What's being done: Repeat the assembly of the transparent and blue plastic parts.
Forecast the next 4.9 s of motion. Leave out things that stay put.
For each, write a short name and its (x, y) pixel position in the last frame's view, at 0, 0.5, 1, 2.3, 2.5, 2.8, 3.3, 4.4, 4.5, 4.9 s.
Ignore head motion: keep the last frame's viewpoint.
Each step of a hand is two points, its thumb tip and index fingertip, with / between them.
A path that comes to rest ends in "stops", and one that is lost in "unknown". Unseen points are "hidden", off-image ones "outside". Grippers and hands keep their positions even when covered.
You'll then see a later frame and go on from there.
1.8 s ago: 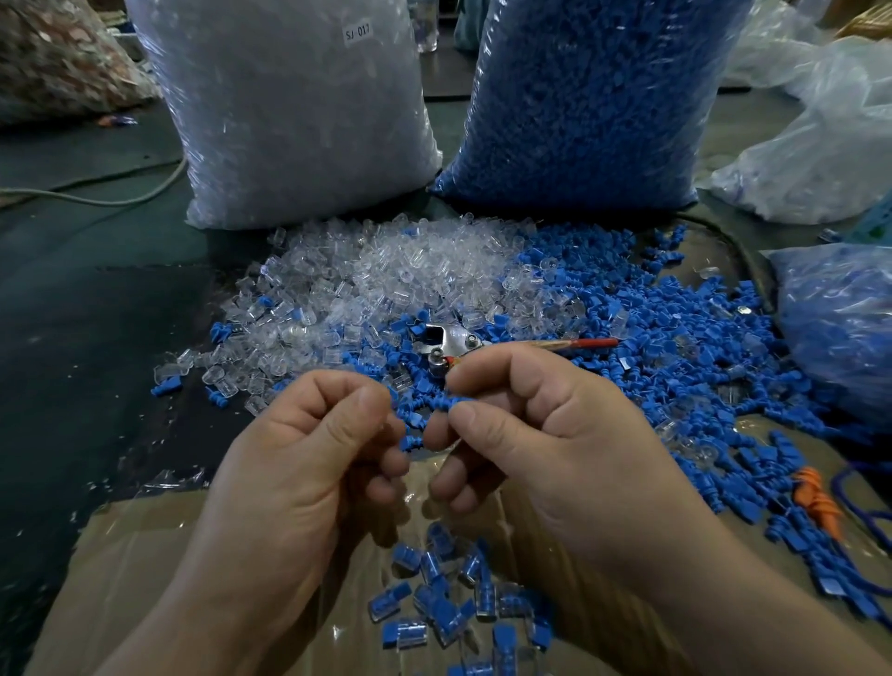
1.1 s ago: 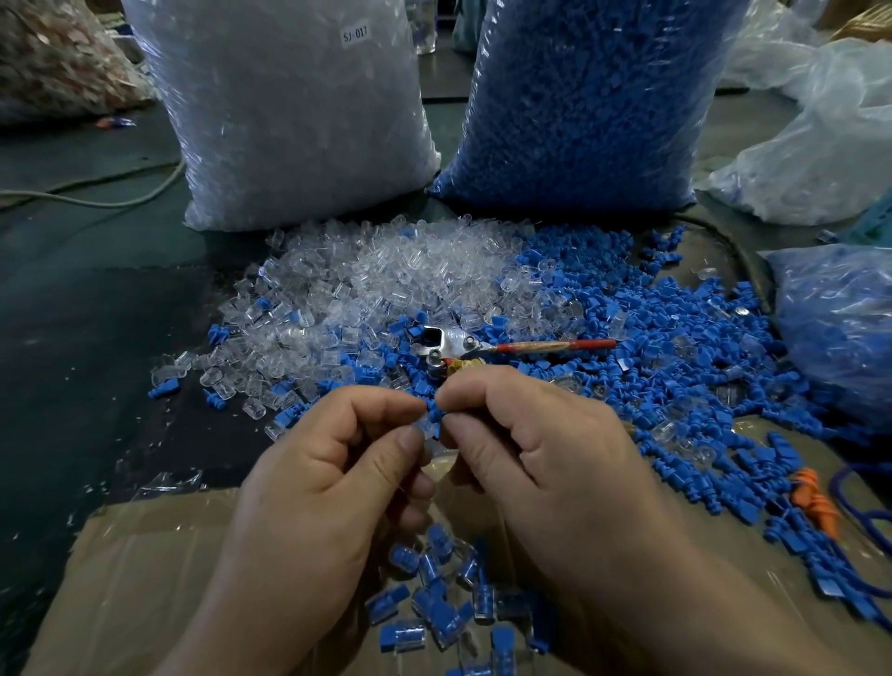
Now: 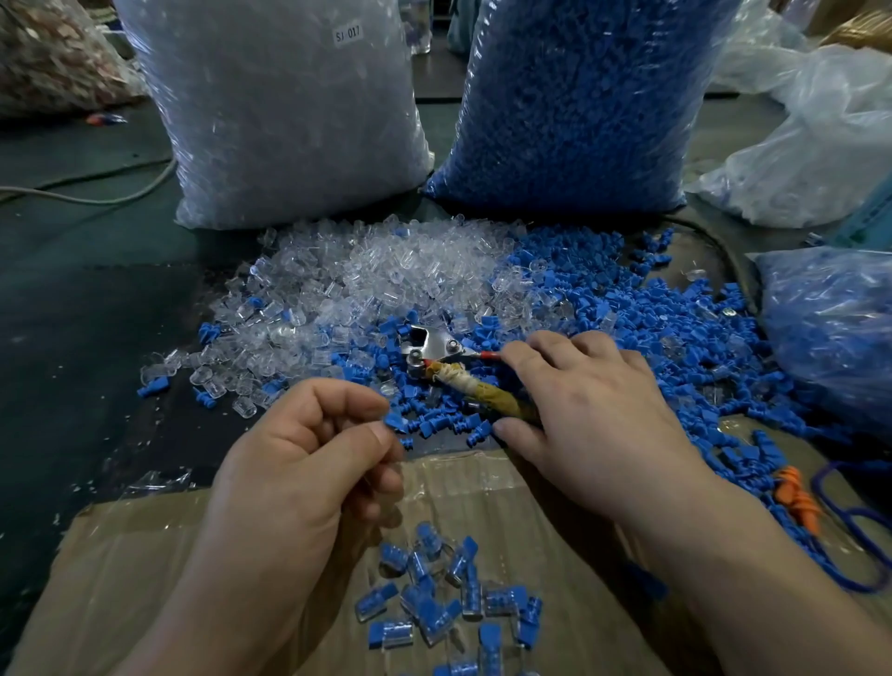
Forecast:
pliers with red and yellow-taped handles: (463, 364) (461, 311) (431, 398) (463, 364) stops
small blue plastic part: (392, 421) (361, 396) (341, 388) (405, 423) (416, 429) (411, 425) (439, 441) hidden hidden hidden
small clear plastic part: hidden hidden (357, 386) hidden hidden hidden (415, 437) hidden hidden hidden
left hand: (381, 433)/(392, 415) (344, 410)/(353, 388) (327, 401)/(333, 388) (390, 432)/(399, 414) (414, 439)/(415, 417) (380, 423)/(408, 418) (425, 453)/(427, 425) (339, 431)/(338, 437) (349, 448)/(346, 440) (350, 430)/(299, 370)
right hand: (480, 414)/(497, 336) (506, 392)/(505, 307) (495, 456)/(459, 362) (463, 397)/(483, 349) (421, 442)/(431, 448) (430, 426)/(441, 450) (471, 421)/(505, 469) (561, 576)/(567, 518) (566, 548)/(555, 529) (487, 444)/(487, 455)

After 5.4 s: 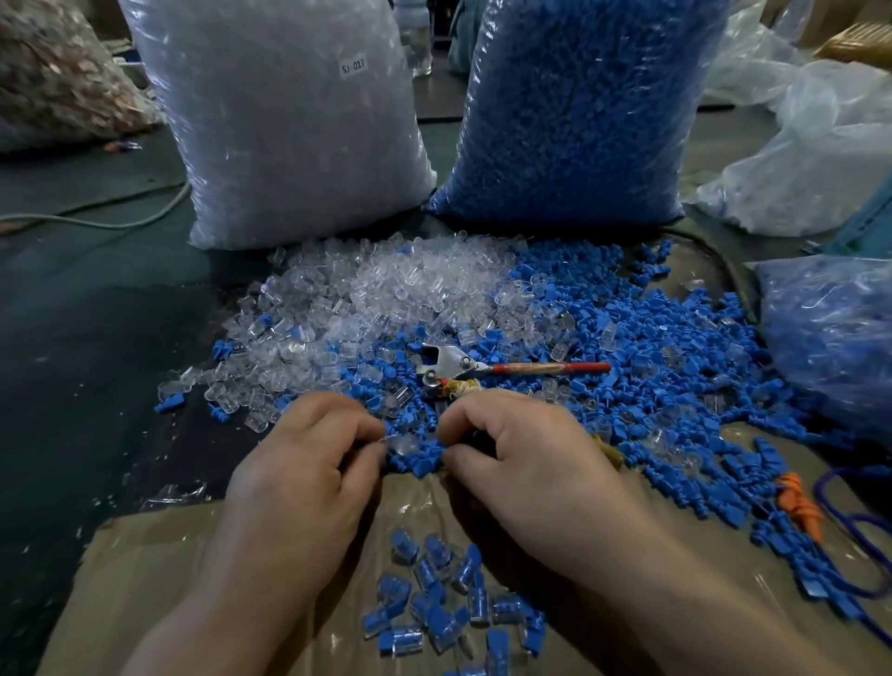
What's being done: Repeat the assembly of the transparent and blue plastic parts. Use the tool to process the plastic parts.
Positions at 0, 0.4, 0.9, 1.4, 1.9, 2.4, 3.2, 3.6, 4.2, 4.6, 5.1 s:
pliers with red and yellow-taped handles: (475, 374) (475, 374) (475, 374) (475, 374) (475, 374) (475, 374) (475, 374) (461, 380) (439, 424) stops
small blue plastic part: (433, 452) (431, 420) (418, 423) (405, 427) (427, 417) (412, 432) (384, 432) (385, 431) (343, 410) (346, 424) (366, 433)
small clear plastic part: (392, 443) (370, 427) (361, 420) (395, 442) (413, 421) (406, 427) (372, 408) (374, 409) (361, 411) (360, 418) hidden
left hand: (384, 451)/(391, 441) (363, 425)/(365, 430) (347, 411)/(350, 406) (397, 454)/(406, 432) (402, 422)/(402, 426) (412, 449)/(416, 430) (382, 448)/(379, 423) (382, 448)/(381, 428) (345, 427)/(338, 403) (346, 448)/(350, 414) (345, 446)/(341, 412)
right hand: (443, 439)/(435, 440) (440, 414)/(426, 424) (432, 414)/(433, 427) (414, 434)/(399, 423) (435, 417)/(414, 407) (421, 447)/(397, 425) (474, 417)/(497, 318) (483, 424)/(488, 346) (476, 481)/(458, 394) (474, 488)/(447, 393) (470, 488)/(450, 418)

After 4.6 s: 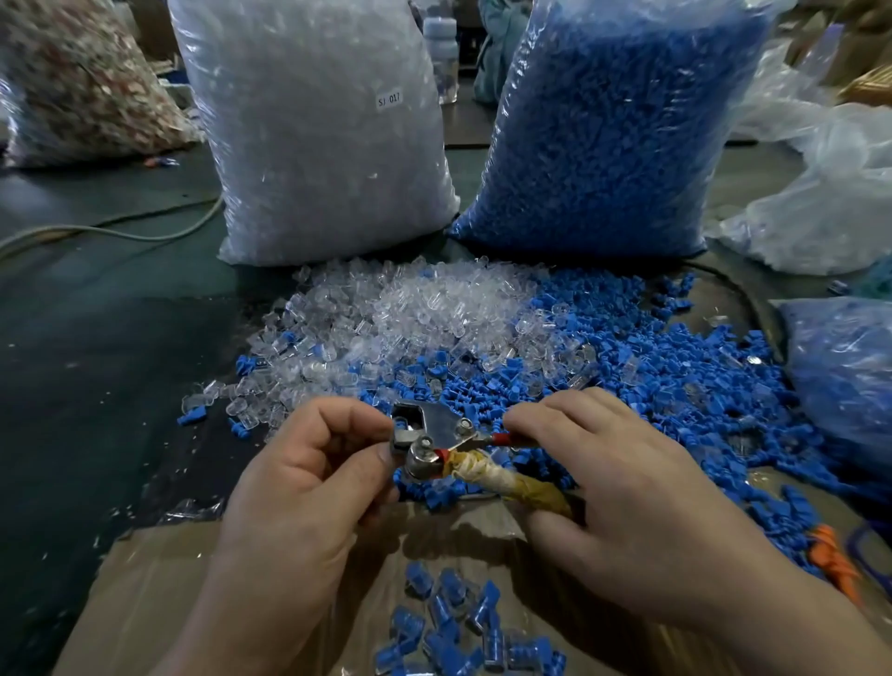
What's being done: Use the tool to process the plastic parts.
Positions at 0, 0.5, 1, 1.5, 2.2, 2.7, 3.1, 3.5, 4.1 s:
pliers with red and yellow-taped handles: (477, 450) (473, 451) (495, 409) (497, 402) stops
small blue plastic part: (389, 443) (406, 453) (421, 462) (458, 481) (476, 510) hidden hidden hidden hidden
bunch of assembled blue and clear parts: (457, 627) (457, 627) (457, 627) (457, 627) (457, 627) (457, 627) outside (431, 651) (473, 659)
left hand: (390, 467)/(392, 432) (390, 465)/(385, 431) (412, 477)/(422, 456) (463, 499)/(469, 468) (477, 517)/(473, 508) (444, 569)/(458, 564) (402, 469)/(428, 467) (414, 468)/(431, 463) (421, 481)/(437, 486)
right hand: (512, 514)/(485, 417) (510, 514)/(487, 441) (502, 452)/(520, 382) (457, 488)/(475, 500) (473, 507)/(507, 565) (436, 555)/(430, 515) outside/(395, 608) outside/(405, 619) (422, 631)/(450, 602)

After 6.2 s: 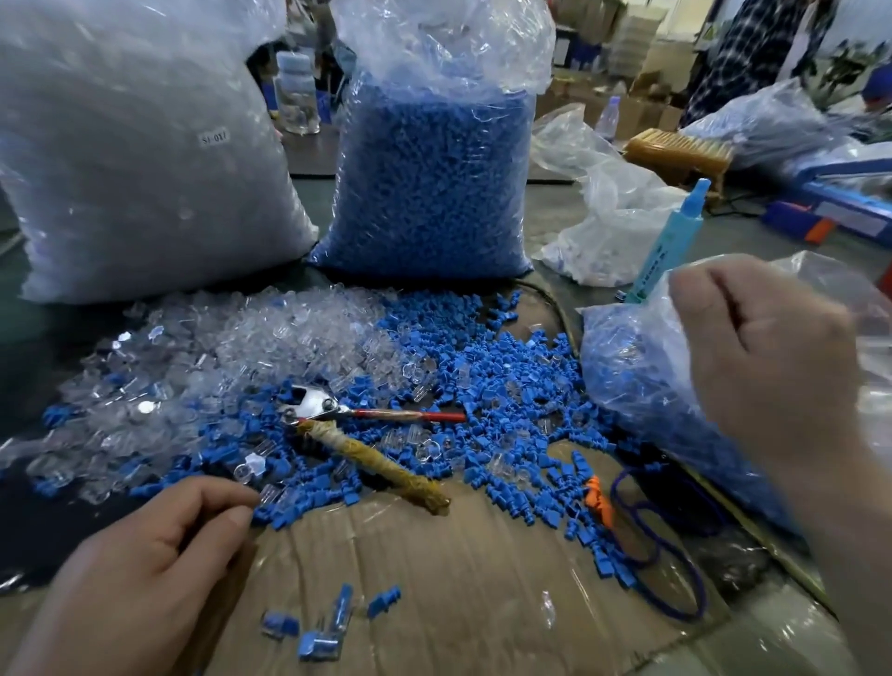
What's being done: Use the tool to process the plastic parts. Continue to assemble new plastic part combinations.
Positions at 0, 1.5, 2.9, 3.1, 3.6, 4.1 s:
orange earplugs on a blue cord: (638, 527) (638, 527) (625, 493) (622, 477) (590, 463) (569, 476)
left hand: (224, 510)/(240, 486) (227, 486)/(245, 466) (238, 503)/(251, 486) (242, 503)/(252, 504) (258, 501)/(262, 493) (282, 527)/(289, 498)
right hand: (688, 260)/(684, 308) (284, 530)/(313, 527) (521, 611)/(562, 522) (469, 527)/(525, 419) (430, 499)/(436, 432) (355, 529)/(361, 461)

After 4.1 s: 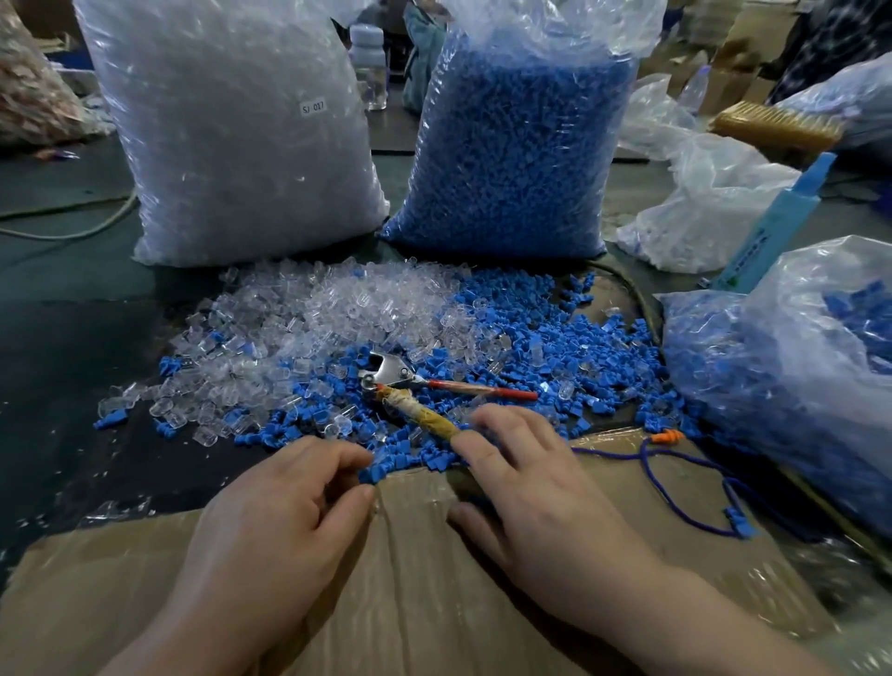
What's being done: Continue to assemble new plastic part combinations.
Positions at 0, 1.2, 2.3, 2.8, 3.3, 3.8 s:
left hand: (379, 494)/(386, 466) (350, 473)/(331, 428) (341, 409)/(292, 354) (359, 499)/(261, 407) (360, 476)/(359, 437) (352, 440)/(354, 400)
right hand: (450, 503)/(449, 437) (487, 484)/(480, 464) (347, 489)/(394, 386) (382, 502)/(439, 427) (378, 461)/(396, 449) (381, 424)/(388, 421)

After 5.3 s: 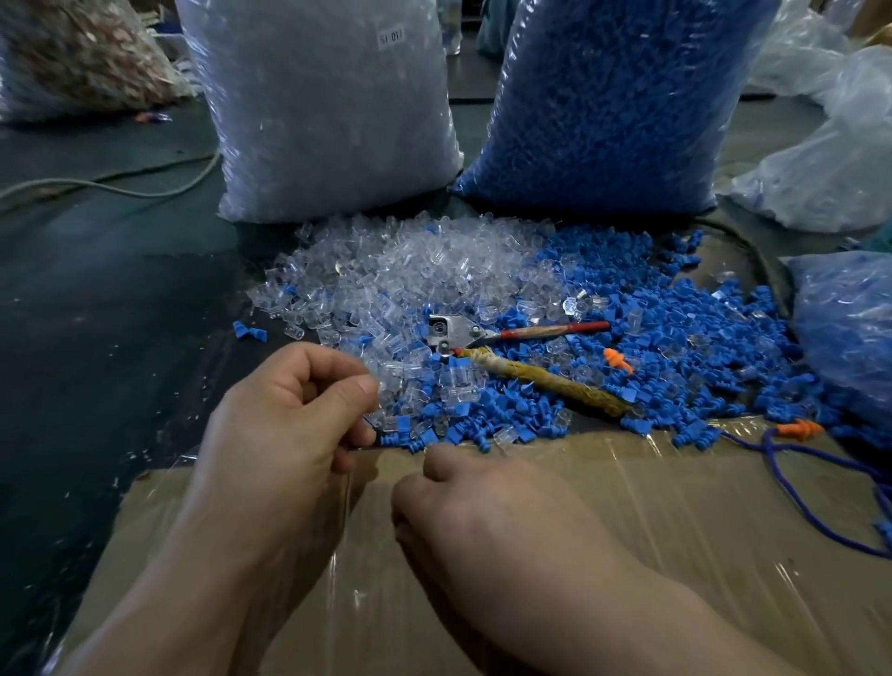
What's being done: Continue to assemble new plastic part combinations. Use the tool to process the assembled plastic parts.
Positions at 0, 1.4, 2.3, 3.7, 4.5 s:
pliers with red and yellow-taped handles: (485, 347) (485, 347) (485, 345) (488, 381) (496, 396)
small blue plastic part: hidden (450, 411) (447, 405) (404, 376) (408, 378)
small clear plastic part: (376, 386) (436, 414) (430, 406) hidden (423, 376)
left hand: (372, 383)/(372, 376) (454, 419)/(444, 401) (434, 413)/(434, 398) (409, 389)/(403, 371) (395, 393)/(403, 369)
right hand: (388, 516)/(400, 498) (483, 402)/(471, 378) (531, 401)/(519, 327) (551, 438)/(528, 361) (542, 445)/(527, 391)

